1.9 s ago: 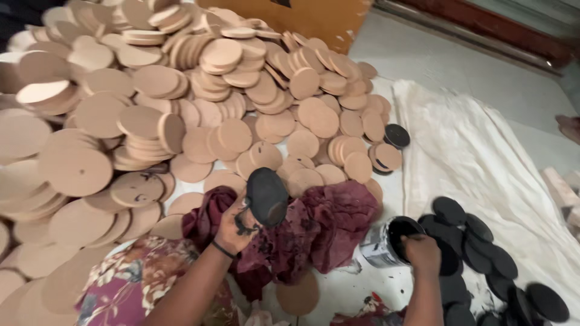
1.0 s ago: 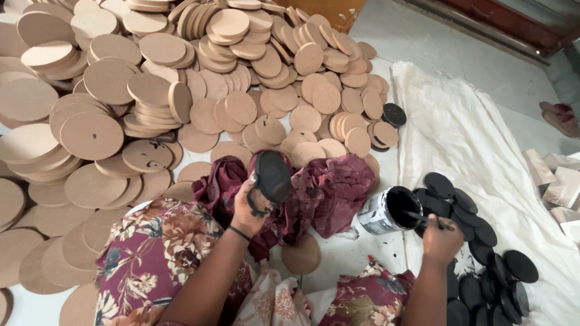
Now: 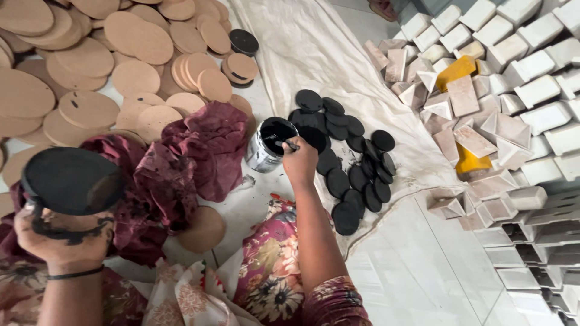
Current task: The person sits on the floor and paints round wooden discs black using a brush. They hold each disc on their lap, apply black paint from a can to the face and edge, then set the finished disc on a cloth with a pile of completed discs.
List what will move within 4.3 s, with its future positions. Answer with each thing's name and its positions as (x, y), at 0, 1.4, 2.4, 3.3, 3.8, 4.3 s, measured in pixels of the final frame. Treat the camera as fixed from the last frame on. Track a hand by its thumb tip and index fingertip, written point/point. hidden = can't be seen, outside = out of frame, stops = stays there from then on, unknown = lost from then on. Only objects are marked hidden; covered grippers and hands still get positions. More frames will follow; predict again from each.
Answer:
black-painted wooden disc: (72, 181) (65, 183) (62, 184) (66, 181) (110, 166) (127, 159)
long black paintbrush: (286, 145) (299, 142) (298, 142) (301, 139) (295, 141) (303, 138)
left hand: (26, 205)/(54, 179) (20, 211)/(46, 179) (17, 212)/(42, 177) (23, 205)/(48, 176) (81, 180)/(84, 142) (97, 171)/(104, 138)
right hand: (283, 142)/(287, 144) (296, 141)/(299, 141) (298, 141)/(301, 141) (298, 140)/(301, 139) (297, 140)/(292, 133) (303, 139)/(301, 133)

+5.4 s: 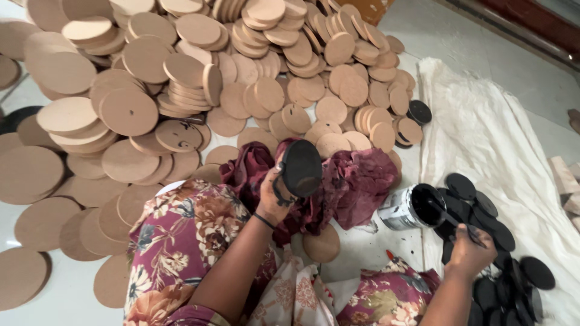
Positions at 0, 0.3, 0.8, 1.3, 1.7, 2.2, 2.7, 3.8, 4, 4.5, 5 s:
black-painted wooden disc: (301, 168) (301, 171) (279, 169) (277, 170) (288, 172) (298, 181) (298, 180) (307, 186) (303, 183) (315, 197) (319, 204)
long black paintbrush: (456, 224) (444, 230) (439, 224) (441, 225) (465, 236) (355, 236) (343, 263) (349, 254) (363, 268) (365, 251) (369, 255)
left hand: (279, 161)/(297, 149) (276, 162)/(297, 156) (251, 166)/(273, 155) (249, 168)/(271, 159) (255, 168)/(283, 159) (261, 178)/(291, 170) (260, 179)/(290, 170) (269, 182)/(299, 174) (265, 180)/(294, 172) (278, 190)/(311, 181) (284, 199)/(312, 196)
right hand: (460, 222)/(465, 224) (447, 223)/(453, 227) (440, 222)/(446, 225) (444, 226)/(447, 226) (487, 261)/(481, 259) (392, 266)/(394, 261) (371, 292)/(376, 285) (372, 288)/(377, 282) (391, 295)/(394, 291) (376, 280)/(382, 276) (377, 283)/(386, 278)

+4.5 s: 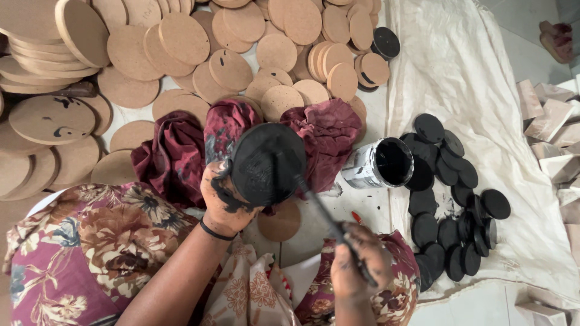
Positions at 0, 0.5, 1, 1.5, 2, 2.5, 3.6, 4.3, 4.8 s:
black-painted wooden disc: (268, 164) (275, 170) (271, 167) (265, 161) (264, 160) (270, 168) (251, 156) (239, 149) (249, 148)
long black paintbrush: (328, 219) (332, 223) (308, 245) (317, 244) (310, 245) (311, 219) (331, 225) (321, 234) (294, 239)
left hand: (222, 162)/(262, 146) (233, 170)/(266, 163) (228, 168)/(265, 153) (220, 165)/(259, 153) (218, 161)/(257, 146) (225, 167)/(259, 158) (204, 161)/(243, 139) (192, 156)/(227, 135) (215, 158)/(241, 131)
right hand: (340, 250)/(347, 243) (341, 253)/(351, 245) (338, 271)/(345, 265) (351, 270)/(355, 265) (339, 274)/(347, 268) (330, 258)/(338, 249) (349, 252)/(355, 248) (338, 258)/(345, 258) (316, 275)/(329, 269)

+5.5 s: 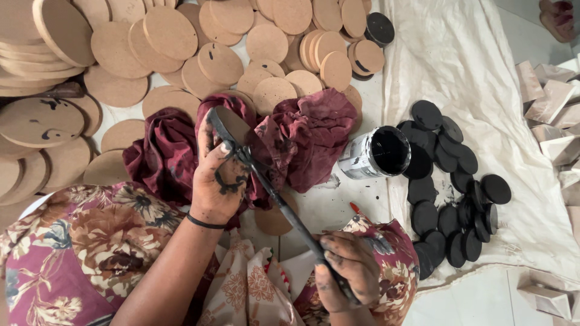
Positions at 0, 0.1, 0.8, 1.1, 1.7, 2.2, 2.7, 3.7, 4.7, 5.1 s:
black-painted wooden disc: (233, 136) (232, 136) (241, 135) (259, 144) (255, 143) (261, 146) stops
long black paintbrush: (295, 222) (298, 223) (334, 215) (322, 214) (328, 212) (314, 221) (311, 202) (314, 203) (280, 215) (279, 214)
left hand: (225, 149)/(215, 111) (225, 150)/(216, 111) (243, 156)/(214, 101) (267, 178)/(230, 103) (271, 174)/(233, 105) (279, 176)/(259, 115) (277, 180)/(267, 120) (278, 176)/(261, 120) (278, 178)/(255, 139) (278, 179)/(254, 141)
right hand: (320, 264)/(334, 258) (320, 262)/(335, 258) (358, 260)/(364, 242) (345, 255)/(353, 238) (343, 252)/(352, 238) (316, 243)/(326, 238) (309, 229)/(317, 226) (318, 233)/(324, 231) (280, 234)/(286, 228) (282, 230)/(288, 224)

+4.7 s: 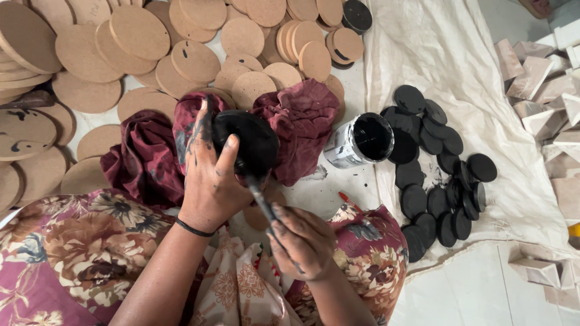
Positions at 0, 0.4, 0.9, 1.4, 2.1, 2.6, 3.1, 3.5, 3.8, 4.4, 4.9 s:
black-painted wooden disc: (245, 145) (244, 147) (239, 146) (234, 141) (237, 145) (229, 141) (223, 137) (221, 135) (215, 133) (202, 130) (205, 123)
long black paintbrush: (267, 210) (266, 209) (285, 207) (298, 221) (296, 199) (300, 214) (306, 202) (311, 203) (311, 209) (283, 205) (293, 205)
left hand: (264, 173)/(234, 135) (264, 175)/(233, 137) (258, 175)/(230, 135) (250, 169)/(227, 130) (255, 172)/(231, 130) (247, 167)/(219, 121) (245, 165)/(202, 112) (244, 164)/(194, 109) (241, 158)/(171, 103) (192, 133)/(161, 113) (219, 151)/(166, 99)
right hand: (269, 229)/(274, 223) (270, 225)/(275, 218) (295, 235)/(305, 234) (308, 238)/(315, 238) (308, 231)/(317, 226) (310, 237)/(321, 235) (318, 237)/(327, 230) (322, 230)/(332, 229) (328, 230)/(337, 228) (300, 231)/(309, 227) (316, 236)/(326, 228)

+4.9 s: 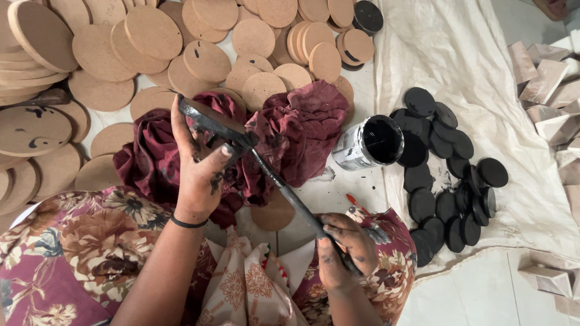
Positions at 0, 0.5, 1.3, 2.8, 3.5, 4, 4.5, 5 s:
black-painted wooden disc: (216, 122) (232, 120) (227, 124) (252, 135) (257, 137) (241, 131) (227, 126) (241, 132)
long black paintbrush: (301, 206) (318, 202) (316, 201) (288, 186) (288, 190) (301, 195) (296, 208) (309, 192)
left hand: (229, 151)/(178, 98) (260, 167)/(182, 104) (262, 147)/(176, 109) (273, 163)/(235, 114) (276, 165)/(245, 121) (266, 156)/(219, 111) (255, 151)/(203, 106) (262, 161)/(222, 113)
right hand: (323, 237)/(333, 230) (343, 237)/(348, 227) (345, 234)/(353, 225) (299, 215)/(308, 215) (294, 214)/(302, 210) (308, 217)/(315, 220) (306, 223)/(310, 225) (319, 220)/(327, 218)

